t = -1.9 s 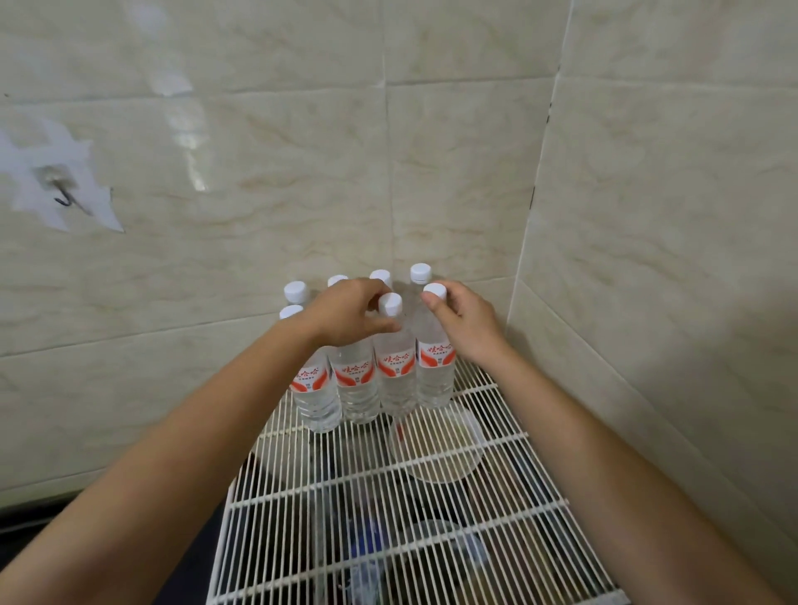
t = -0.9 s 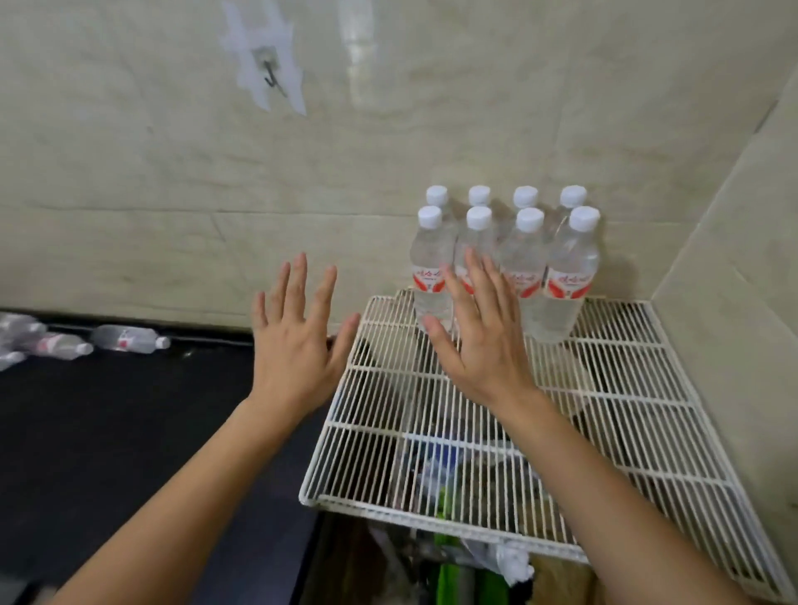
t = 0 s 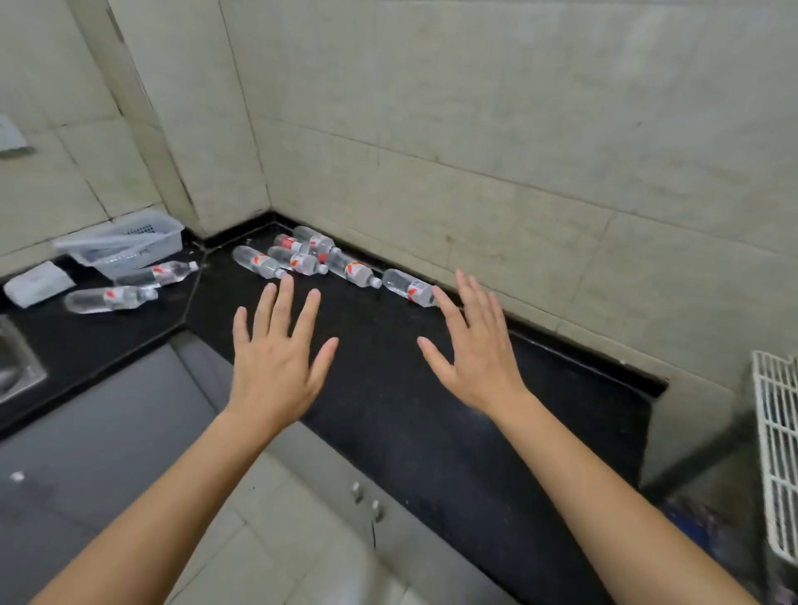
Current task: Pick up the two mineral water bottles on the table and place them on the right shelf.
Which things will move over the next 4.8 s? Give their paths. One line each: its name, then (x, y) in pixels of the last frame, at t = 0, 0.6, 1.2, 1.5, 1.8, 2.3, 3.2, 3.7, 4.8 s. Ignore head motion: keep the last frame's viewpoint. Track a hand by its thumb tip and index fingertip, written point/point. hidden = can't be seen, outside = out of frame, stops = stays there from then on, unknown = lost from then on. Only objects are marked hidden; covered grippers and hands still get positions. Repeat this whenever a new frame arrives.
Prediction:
clear water bottle with white cap: (352, 269) (352, 269) (352, 269) (352, 269) (351, 275) (335, 301) (324, 317) (315, 295) (492, 486)
clear water bottle with white cap: (409, 288) (409, 288) (409, 288) (409, 288) (412, 296) (391, 328) (352, 340) (335, 333) (516, 596)
left hand: (330, 340)/(307, 299) (317, 246)/(311, 229) (348, 266)/(356, 247) (348, 281)/(366, 263) (353, 283)/(367, 269) (351, 300)/(343, 297) (343, 316)/(333, 316) (333, 290)/(332, 293) (537, 470)/(560, 465)
right hand: (426, 337)/(441, 289) (367, 267)/(387, 238) (389, 283)/(421, 269) (408, 296)/(427, 276) (413, 306)/(431, 289) (388, 337)/(407, 327) (363, 320)/(390, 324) (362, 311)/(365, 325) (630, 571)/(628, 565)

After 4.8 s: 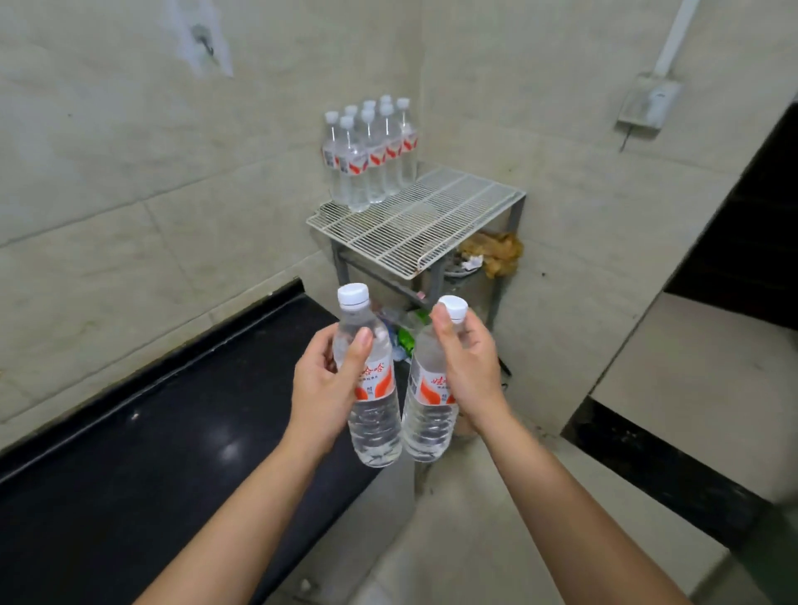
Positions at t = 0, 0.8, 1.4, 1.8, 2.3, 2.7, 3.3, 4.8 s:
clear water bottle with white cap: (368, 378) (420, 188) (385, 163) (377, 159) (367, 174) (370, 168) (370, 168) hidden
clear water bottle with white cap: (435, 380) (491, 167) (426, 148) (395, 152) (384, 168) (388, 162) (388, 162) hidden
left hand: (368, 338)/(364, 328) (424, 168)/(409, 156) (385, 137)/(359, 146) (380, 150)/(347, 145) (380, 202)/(367, 198) (379, 197)/(355, 194) (302, 275)/(249, 275) outside
right hand: (434, 306)/(426, 313) (482, 118)/(478, 132) (412, 118)/(407, 123) (392, 133)/(386, 134) (395, 195)/(387, 182) (397, 188)/(411, 158) (334, 244)/(308, 209) outside

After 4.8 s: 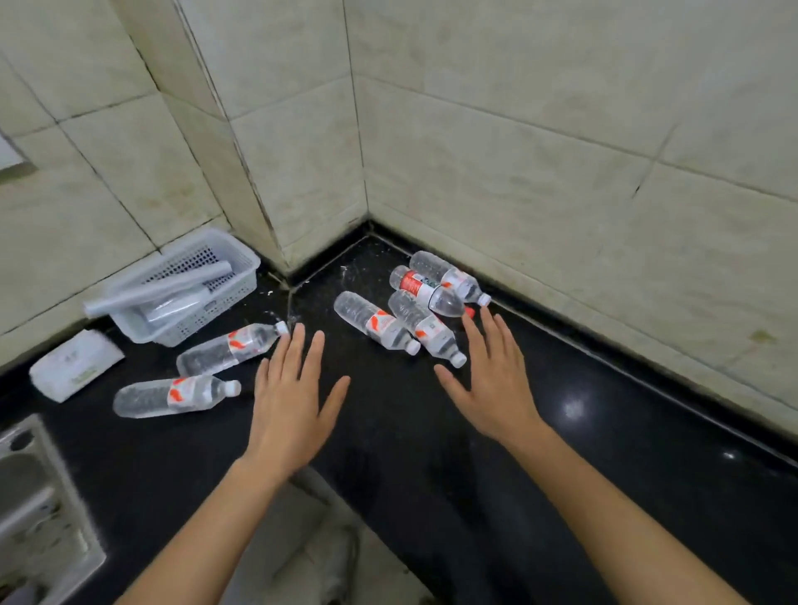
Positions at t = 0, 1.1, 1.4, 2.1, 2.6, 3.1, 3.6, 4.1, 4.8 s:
clear water bottle with white cap: (375, 322) (369, 328) (350, 362) (378, 349) (372, 349) (374, 332) (449, 335) outside hidden
clear water bottle with white cap: (426, 328) (423, 327) (424, 356) (471, 381) (454, 393) (456, 385) (546, 434) outside hidden
left hand: (343, 379)/(316, 340) (376, 348)/(391, 321) (365, 384)/(368, 352) (384, 363)/(381, 329) (375, 370)/(381, 328) (381, 320)/(369, 300) (483, 292)/(490, 310) outside unknown
right hand: (441, 368)/(470, 314) (438, 381)/(444, 364) (415, 408)/(421, 401) (481, 356)/(487, 353) (427, 404)/(460, 363) (437, 380)/(467, 366) (591, 412)/(561, 395) unknown

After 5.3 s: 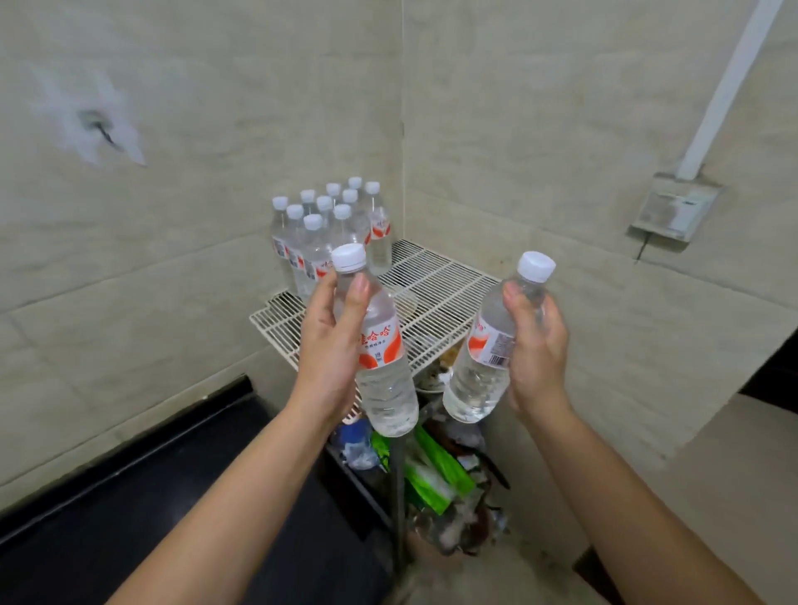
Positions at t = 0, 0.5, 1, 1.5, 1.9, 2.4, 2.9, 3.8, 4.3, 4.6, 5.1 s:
clear water bottle with white cap: (378, 342) (405, 267) (399, 270) (401, 247) (376, 242) stops
clear water bottle with white cap: (496, 341) (469, 237) (455, 238) (457, 233) (427, 228) (406, 223) hidden hidden hidden hidden hidden
left hand: (367, 282)/(366, 265) (413, 221)/(395, 221) (399, 233)/(387, 209) (407, 206)/(389, 189) (378, 206)/(362, 194) (380, 210)/(365, 199) (338, 222)/(306, 204) unknown
right hand: (503, 289)/(503, 288) (459, 207)/(468, 209) (432, 209)/(430, 200) (443, 197)/(436, 215) (401, 191)/(415, 210) (381, 196)/(397, 205) (385, 196)/(380, 169) outside unknown

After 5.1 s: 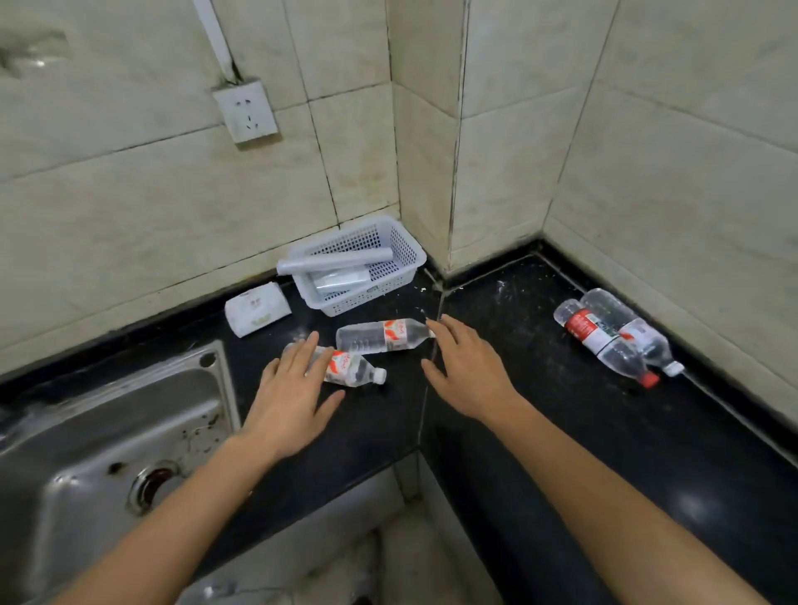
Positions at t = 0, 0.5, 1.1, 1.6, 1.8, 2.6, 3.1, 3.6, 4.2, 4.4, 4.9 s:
clear water bottle with white cap: (337, 367) (331, 361) (338, 361) (338, 366) (338, 368) (492, 297) outside hidden hidden hidden hidden
clear water bottle with white cap: (385, 336) (382, 331) (401, 335) (428, 335) (459, 336) (581, 392) outside hidden hidden hidden hidden
left hand: (342, 391)/(328, 349) (339, 370)/(342, 346) (350, 369)/(352, 345) (353, 378)/(348, 355) (356, 379)/(359, 354) (532, 283)/(520, 276) outside unknown
right hand: (425, 359)/(432, 318) (374, 324)/(403, 318) (409, 312)/(446, 320) (425, 312)/(478, 330) (447, 322)/(477, 317) (592, 357)/(615, 366) unknown

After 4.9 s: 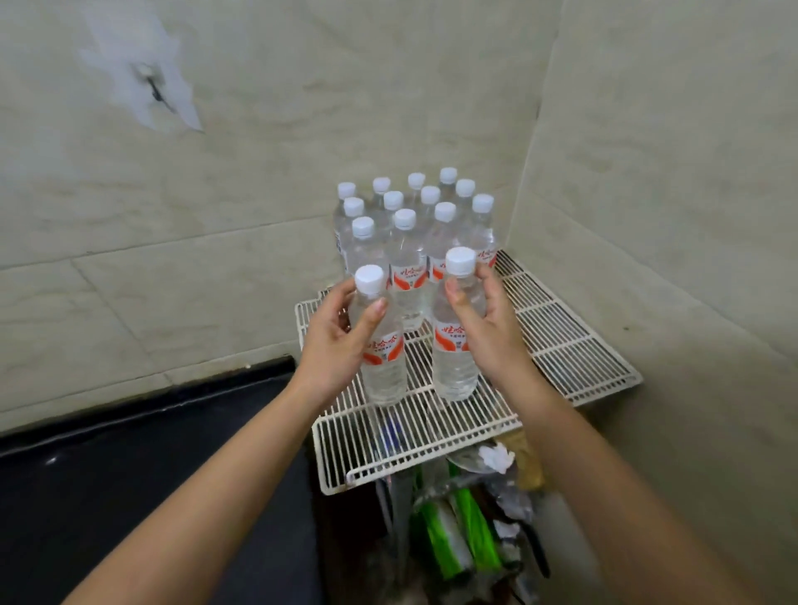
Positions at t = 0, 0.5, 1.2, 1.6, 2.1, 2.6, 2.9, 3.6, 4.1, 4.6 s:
clear water bottle with white cap: (378, 336) (390, 325) (385, 301) (387, 303) (378, 295) hidden hidden hidden hidden hidden
clear water bottle with white cap: (458, 326) (458, 316) (424, 293) (426, 295) (426, 287) hidden hidden hidden hidden hidden
left hand: (384, 303)/(376, 284) (390, 294)/(378, 247) (388, 268)/(369, 234) (390, 268)/(373, 234) (272, 397)/(223, 360) outside unknown
right hand: (444, 275)/(450, 257) (449, 286)/(453, 242) (412, 257)/(413, 229) (414, 256)/(418, 223) (350, 346)/(361, 287) outside outside outside outside outside

